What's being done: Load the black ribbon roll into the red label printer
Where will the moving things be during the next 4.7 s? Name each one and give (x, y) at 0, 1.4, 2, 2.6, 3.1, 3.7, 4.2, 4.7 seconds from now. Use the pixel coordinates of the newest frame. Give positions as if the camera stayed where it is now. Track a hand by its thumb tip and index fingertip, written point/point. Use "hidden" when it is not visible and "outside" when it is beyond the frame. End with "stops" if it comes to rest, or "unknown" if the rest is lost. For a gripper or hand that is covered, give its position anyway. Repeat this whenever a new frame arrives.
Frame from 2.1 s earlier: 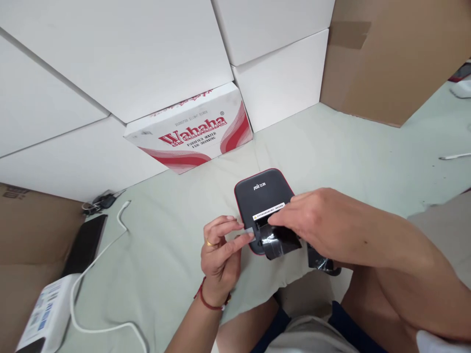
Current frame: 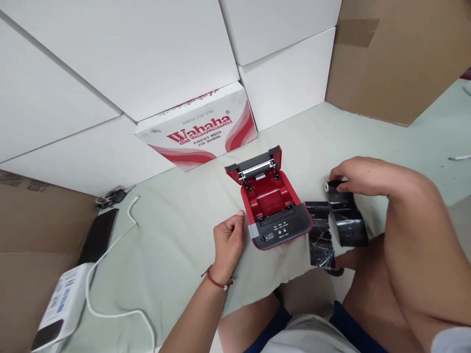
black ribbon roll with shorter tail: (318, 216) (269, 203) (270, 205) (275, 223) (272, 214) (268, 204) (268, 205) (313, 192)
left hand: (243, 211)/(236, 235) (269, 252)/(269, 229) (266, 247)/(279, 237) (241, 231)/(237, 207) (244, 233)/(256, 231) (243, 235)/(260, 233) (235, 230)/(234, 214) (243, 220)/(230, 240)

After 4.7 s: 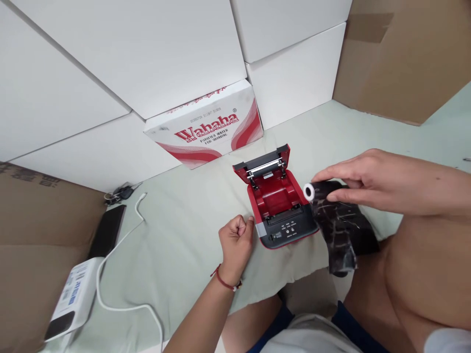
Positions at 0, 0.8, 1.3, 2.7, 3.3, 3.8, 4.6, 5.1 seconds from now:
black ribbon roll with longer tail: (361, 227) (349, 203) hidden (292, 227) (292, 227) (293, 234) (274, 205) (281, 204)
black ribbon roll with shorter tail: (322, 192) (339, 247) stops
left hand: (250, 219)/(236, 238) (253, 224)/(240, 237) (258, 243)/(254, 231) (250, 235)/(241, 213) (250, 232)/(262, 228) (253, 232)/(267, 233) (245, 227)/(245, 218) (248, 220)/(237, 235)
right hand: (326, 195)/(312, 190) (357, 200)/(342, 204) unknown

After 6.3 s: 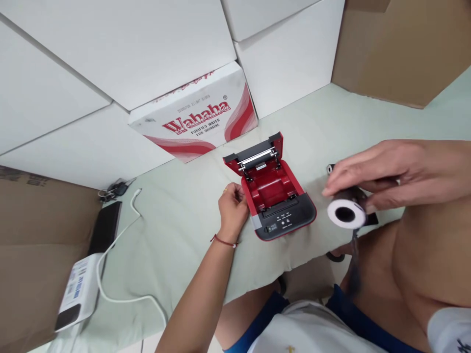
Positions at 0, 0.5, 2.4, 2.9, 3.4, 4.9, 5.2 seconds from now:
black ribbon roll with longer tail: (332, 170) (332, 170) (332, 170) (332, 170) (332, 170) (332, 170) (340, 176)
black ribbon roll with shorter tail: (348, 208) (275, 187) (277, 217) (278, 219) (278, 220) hidden (309, 186)
left hand: (248, 194)/(241, 197) (249, 220)/(248, 208) (253, 218)/(241, 191) (253, 212)/(227, 172) (256, 218)/(228, 175) (205, 187)/(227, 168) (204, 188)/(227, 167)
right hand: (346, 198)/(320, 196) (284, 185)/(271, 184) unknown

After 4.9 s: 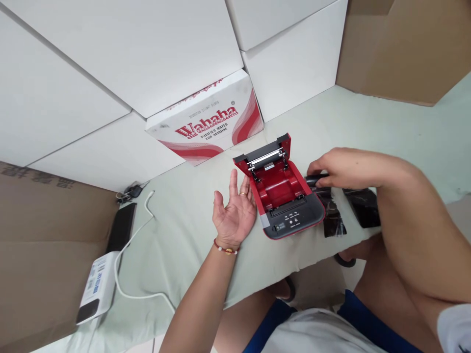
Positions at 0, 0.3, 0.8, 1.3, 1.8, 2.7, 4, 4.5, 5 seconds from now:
black ribbon roll with longer tail: (363, 202) (348, 175) (346, 172) (314, 195) (276, 192) (295, 220) (294, 217) (281, 193) (275, 192)
left hand: (216, 187)/(236, 169) (215, 188)/(236, 168) (218, 188)/(239, 170) (237, 197)/(244, 194) (294, 254)/(282, 226) (264, 248)/(254, 212) (266, 218)/(236, 174) (259, 213)/(240, 173) (226, 193)/(242, 173)

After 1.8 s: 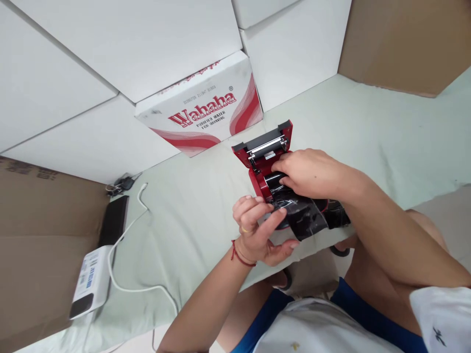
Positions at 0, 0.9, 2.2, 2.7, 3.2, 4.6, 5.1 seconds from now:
red and black label printer: (274, 186) (284, 186) (285, 187) (280, 186) stops
black ribbon roll with longer tail: (278, 182) (300, 209) (298, 207) (283, 183) (277, 182) (352, 162) (352, 162)
black ribbon roll with shorter tail: (335, 213) (335, 213) (335, 213) (335, 213) (335, 213) (322, 200) (276, 177)
left hand: (296, 245)/(285, 216) (267, 239)/(258, 201) (269, 209)/(236, 164) (261, 203)/(240, 162) (225, 183)/(242, 164) (246, 200)/(244, 196) (295, 236)/(296, 212)
right hand: (286, 177)/(279, 178) (303, 168)/(296, 177) (350, 221)/(332, 230) (289, 176)/(281, 182) (291, 179)/(283, 184) (327, 189)/(311, 182) (293, 175)/(281, 174)

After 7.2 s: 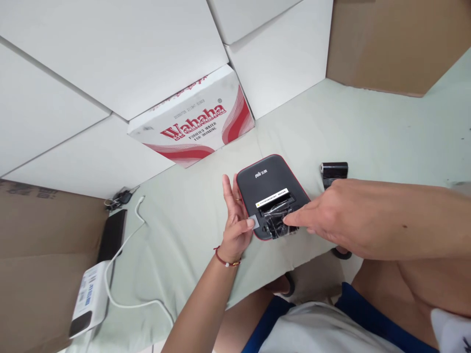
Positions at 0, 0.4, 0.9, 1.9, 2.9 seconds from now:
black ribbon roll with longer tail: (334, 172) (334, 172) (334, 172) (334, 172) (322, 208)
black ribbon roll with shorter tail: (272, 201) (271, 195) (269, 194) (302, 148) (301, 168)
left hand: (257, 221)/(226, 175) (257, 217)/(230, 175) (255, 217)/(237, 174) (250, 206)/(240, 180) (233, 205)/(227, 188)

